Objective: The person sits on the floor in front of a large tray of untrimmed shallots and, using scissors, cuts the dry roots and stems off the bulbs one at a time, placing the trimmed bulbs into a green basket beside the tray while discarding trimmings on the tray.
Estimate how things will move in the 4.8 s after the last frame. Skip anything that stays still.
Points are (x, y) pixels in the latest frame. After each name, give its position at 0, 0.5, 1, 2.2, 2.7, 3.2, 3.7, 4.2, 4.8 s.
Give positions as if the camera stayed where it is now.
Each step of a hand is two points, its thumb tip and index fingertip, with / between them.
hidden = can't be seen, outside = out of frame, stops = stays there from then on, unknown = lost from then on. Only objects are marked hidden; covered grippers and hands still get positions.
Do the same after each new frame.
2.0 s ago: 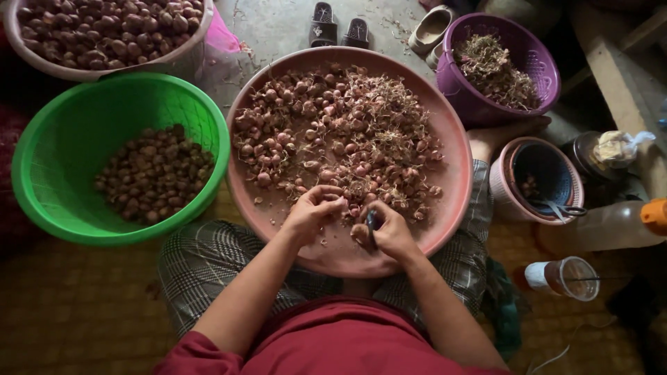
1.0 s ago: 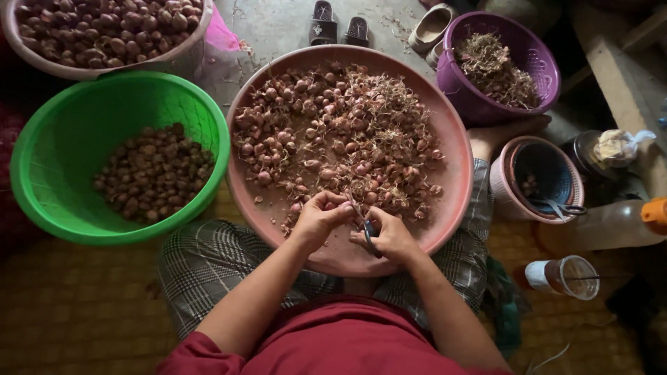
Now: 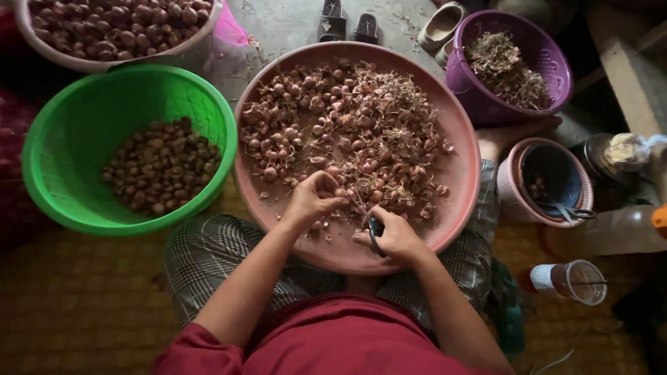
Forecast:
blue-handled scissors: (371, 223) (379, 219) (369, 224) (374, 220) (380, 208) (365, 229) (364, 226) (378, 210) (366, 213)
small red shallot: (342, 194) (348, 197) (354, 202) hidden hidden hidden hidden hidden hidden
left hand: (346, 201)/(341, 189) (348, 200)/(350, 191) (351, 196)/(346, 197) (326, 221)/(322, 218) (336, 203)/(336, 199) (327, 194)/(326, 189) (332, 205)/(331, 198) (329, 165)/(327, 155) (342, 193)/(339, 178)
right hand: (354, 239)/(368, 223) (363, 227)/(371, 217) (351, 231)/(361, 225) (358, 226)/(362, 216) (359, 214)/(370, 199) (346, 242)/(363, 226) (347, 235)/(358, 224) (361, 213)/(366, 206) (351, 229)/(364, 215)

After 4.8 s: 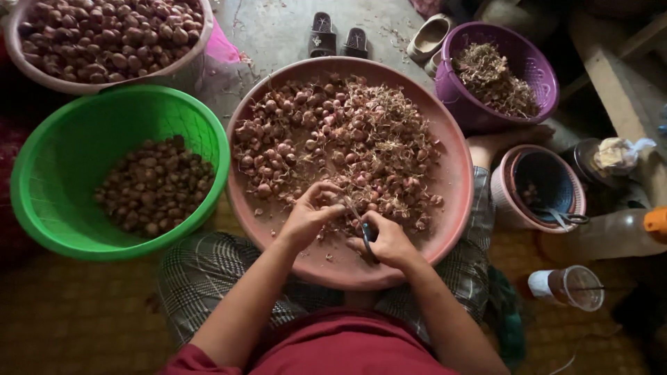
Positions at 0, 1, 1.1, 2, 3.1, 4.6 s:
blue-handled scissors: (364, 228) (375, 233) (371, 234) (355, 236) (370, 237) (385, 228)
left hand: (339, 209)/(336, 193) (303, 199)/(303, 197) (302, 205)/(304, 208) (333, 215)/(329, 211) (326, 206)/(326, 205) (317, 196)/(313, 198)
right hand: (349, 244)/(361, 230) (357, 236)/(364, 229) (353, 238)/(360, 230) (340, 252)/(353, 242) (352, 246)/(358, 240) (369, 231)/(370, 227)

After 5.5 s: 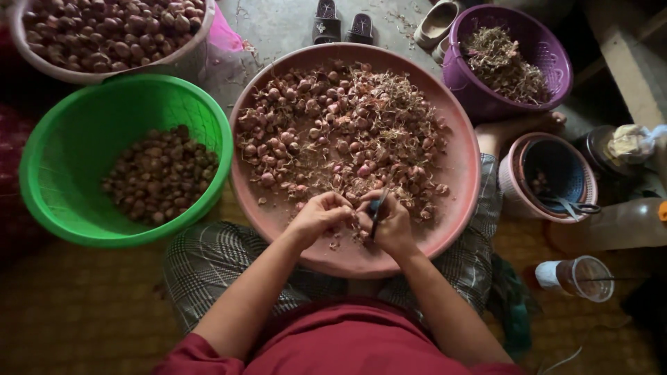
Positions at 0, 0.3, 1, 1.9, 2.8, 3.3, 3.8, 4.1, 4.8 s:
blue-handled scissors: (376, 207) (383, 203) (366, 232) (373, 215) (374, 214) (361, 209) (372, 203) (360, 225) (367, 228)
small red shallot: (352, 215) (346, 207) (340, 200) (344, 211) hidden hidden hidden hidden hidden
small red shallot: hidden hidden hidden hidden hidden (340, 211) (336, 182) (338, 199) (341, 207)
left hand: (350, 210)/(349, 210) (343, 203)/(342, 199) (338, 198)/(335, 194) (341, 203)/(339, 201) (289, 194)/(286, 185) (334, 209)/(334, 208) (330, 191)/(328, 190) (337, 202)/(332, 196) (340, 211)/(337, 203)
right hand: (359, 213)/(365, 195) (361, 218)/(370, 195) (349, 242)/(362, 230) (354, 222)/(362, 207) (359, 219)/(369, 202) (343, 223)/(355, 199) (353, 213)/(370, 199) (347, 233)/(356, 222) (351, 239)/(356, 229)

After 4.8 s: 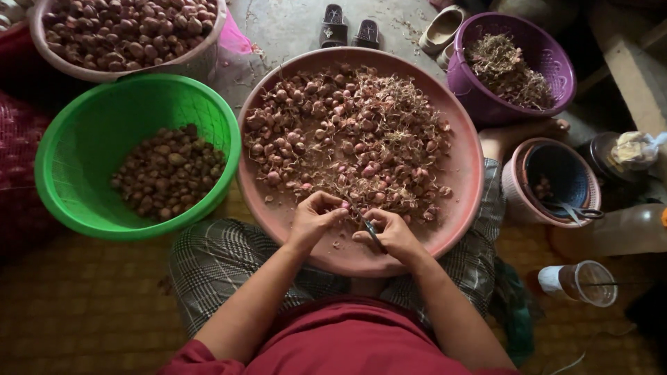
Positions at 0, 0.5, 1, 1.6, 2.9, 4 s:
blue-handled scissors: (370, 227) (366, 227) (372, 225) (375, 212) (374, 201) (377, 205)
left hand: (344, 210)/(342, 203) (337, 202)/(334, 201) (336, 205)/(335, 199) (322, 194)/(321, 182) (346, 208)/(344, 205) (349, 209)/(347, 207)
right hand: (354, 237)/(359, 228) (347, 238)/(360, 219) (354, 235)/(364, 224) (355, 220)/(362, 205) (356, 208)/(362, 194) (369, 205)/(369, 193)

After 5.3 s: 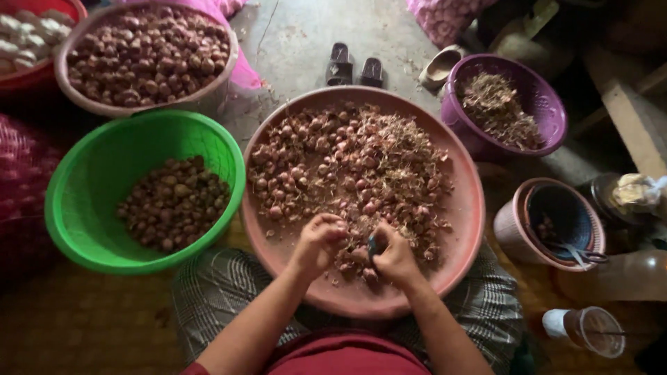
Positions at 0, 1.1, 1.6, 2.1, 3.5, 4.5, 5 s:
blue-handled scissors: (372, 244) (385, 239) (382, 243) (363, 226) (371, 224) (369, 236) (366, 244)
left hand: (334, 227)/(335, 220) (304, 201)/(300, 200) (283, 198)/(283, 196) (345, 226)/(341, 220) (356, 232)/(354, 224) (345, 223)/(344, 217) (343, 231)/(342, 226)
right hand: (355, 250)/(373, 243) (370, 244)/(378, 234) (363, 248)/(375, 240) (348, 233)/(357, 216) (361, 235)/(364, 223) (352, 251)/(369, 236) (360, 255)/(371, 243)

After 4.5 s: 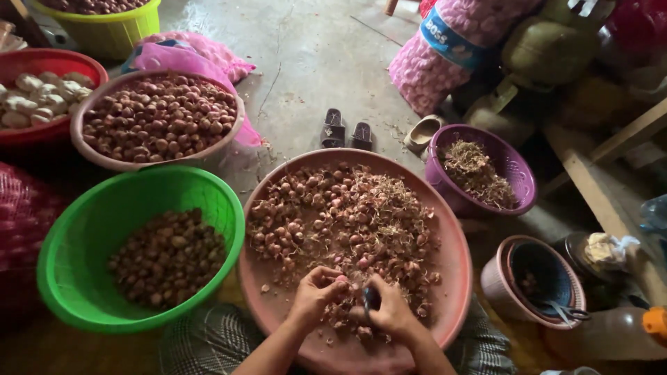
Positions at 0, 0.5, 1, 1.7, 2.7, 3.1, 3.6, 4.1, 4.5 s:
blue-handled scissors: (367, 297) (363, 305) (400, 314) (384, 310) (387, 323) (376, 325) (395, 321) (381, 313) (388, 320)
small red shallot: hidden hidden hidden hidden hidden hidden hidden (360, 318) (353, 306)
left hand: (342, 282)/(341, 277) (340, 291)/(339, 285) (370, 339)/(373, 335) (359, 306)/(354, 296) (344, 295)/(342, 285) (353, 308)/(350, 300) (344, 331)/(341, 326) (358, 323)/(354, 318) (351, 307)/(350, 304)
right hand: (351, 313)/(366, 297) (357, 317)/(368, 304) (385, 320)/(395, 302) (370, 328)/(384, 304) (367, 335)/(383, 319) (360, 339)/(370, 328) (377, 326)/(386, 314) (366, 326)/(372, 303) (367, 329)/(378, 311)

